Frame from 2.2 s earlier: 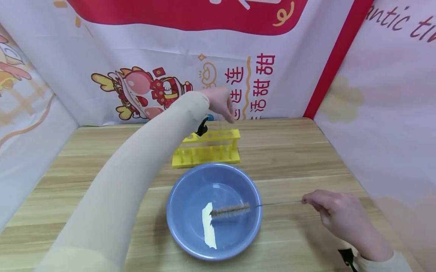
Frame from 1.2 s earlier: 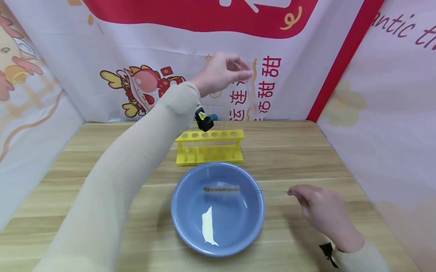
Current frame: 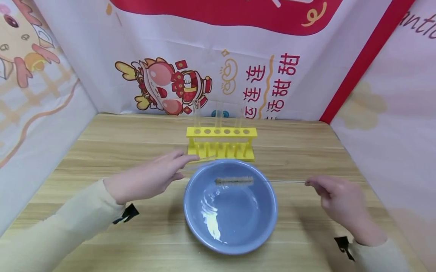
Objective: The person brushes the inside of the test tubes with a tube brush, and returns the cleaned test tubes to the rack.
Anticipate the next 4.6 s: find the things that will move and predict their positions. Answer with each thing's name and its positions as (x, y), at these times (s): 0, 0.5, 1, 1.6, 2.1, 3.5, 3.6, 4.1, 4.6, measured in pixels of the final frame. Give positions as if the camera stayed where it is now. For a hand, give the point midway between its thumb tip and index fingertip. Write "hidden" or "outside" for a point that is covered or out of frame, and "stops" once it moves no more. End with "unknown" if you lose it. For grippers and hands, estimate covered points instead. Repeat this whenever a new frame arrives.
clear glass test tube: (181, 162) (180, 177) (177, 179) (178, 182) (178, 183) (200, 193) (203, 193) (206, 194) (204, 198)
wire-handled tube brush: (264, 181) (269, 181) (267, 185) (252, 192) (240, 192) (219, 196) (217, 196) (212, 194) (213, 199)
left hand: (191, 168) (184, 177) (186, 181) (189, 186) (188, 184) (211, 195) (213, 195) (216, 196) (213, 199)
right hand: (307, 182) (319, 188) (316, 193) (303, 197) (291, 201) (271, 206) (267, 206) (263, 195) (265, 192)

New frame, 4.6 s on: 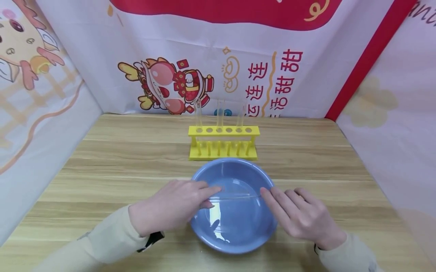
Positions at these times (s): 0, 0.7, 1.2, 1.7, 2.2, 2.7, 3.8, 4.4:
clear glass test tube: (205, 197) (203, 192) (200, 189) (196, 185) (193, 184) (190, 184) (186, 186) (185, 189)
wire-handled tube brush: (213, 198) (216, 193) (221, 192) (230, 191) (237, 193) (241, 196) stops
left hand: (214, 198) (208, 192) (203, 192) (196, 189) (192, 185) (189, 188) (186, 188) (186, 191)
right hand: (265, 191) (271, 191) (271, 196) (277, 199) (284, 203) (290, 206) (296, 202) (307, 202)

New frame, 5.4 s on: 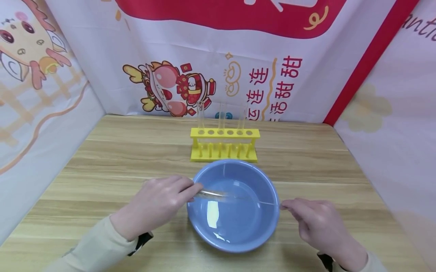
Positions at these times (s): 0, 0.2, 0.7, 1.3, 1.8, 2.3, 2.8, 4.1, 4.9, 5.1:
clear glass test tube: (192, 192) (194, 192) (203, 193) (208, 192) (208, 194) (203, 187) (200, 185) (193, 186) stops
wire-handled tube brush: (236, 198) (232, 199) (219, 198) (214, 193) (216, 195) (222, 192) (231, 193) (247, 198) (250, 199) (251, 200)
left hand: (194, 191) (196, 192) (207, 197) (212, 195) (212, 197) (205, 190) (200, 188) (192, 189) stops
right hand: (284, 206) (280, 206) (270, 206) (268, 198) (272, 193) (275, 197) (277, 202) (295, 210) (299, 212) (300, 213)

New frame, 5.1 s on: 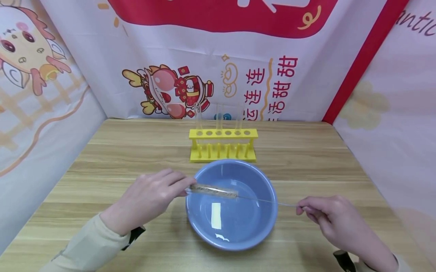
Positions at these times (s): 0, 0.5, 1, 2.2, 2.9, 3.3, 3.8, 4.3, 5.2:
clear glass test tube: (190, 187) (187, 185) (187, 191) (199, 193) (206, 192) (207, 190) (202, 182) (195, 180) (188, 178)
wire-handled tube brush: (248, 198) (244, 191) (245, 198) (225, 200) (212, 193) (215, 191) (219, 185) (229, 187) (240, 188)
left hand: (189, 190) (185, 188) (186, 193) (201, 195) (206, 196) (208, 191) (201, 186) (195, 181) (188, 177)
right hand: (296, 209) (298, 201) (302, 203) (275, 213) (263, 196) (268, 185) (267, 187) (270, 195) (283, 200)

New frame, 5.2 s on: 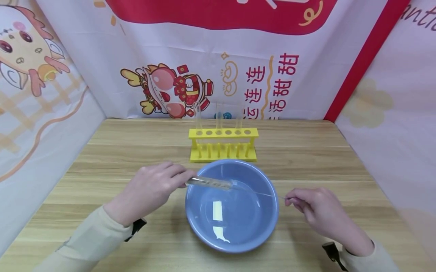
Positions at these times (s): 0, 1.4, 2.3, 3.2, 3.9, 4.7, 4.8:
clear glass test tube: (187, 179) (174, 179) (154, 170) (216, 134) (258, 95) (258, 105) (257, 107)
wire-handled tube brush: (240, 189) (250, 196) (274, 199) (276, 202) stops
left hand: (187, 178) (176, 179) (161, 170) (214, 142) (256, 101) (253, 112) (252, 113)
right hand: (284, 201) (290, 208) (316, 206) stops

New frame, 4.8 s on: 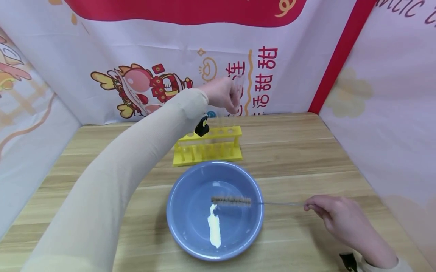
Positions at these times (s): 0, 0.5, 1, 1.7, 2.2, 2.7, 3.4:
clear glass test tube: (238, 105) (236, 124) (236, 128) stops
wire-handled tube brush: (261, 203) (260, 204) (260, 206) (261, 206) (255, 202) (235, 197) (226, 196)
left hand: (232, 111) (231, 114) (230, 117) (230, 119) (234, 99) (188, 107) (143, 176)
right hand: (303, 207) (304, 208) (303, 208) (303, 208) (297, 204) (274, 194) (263, 191)

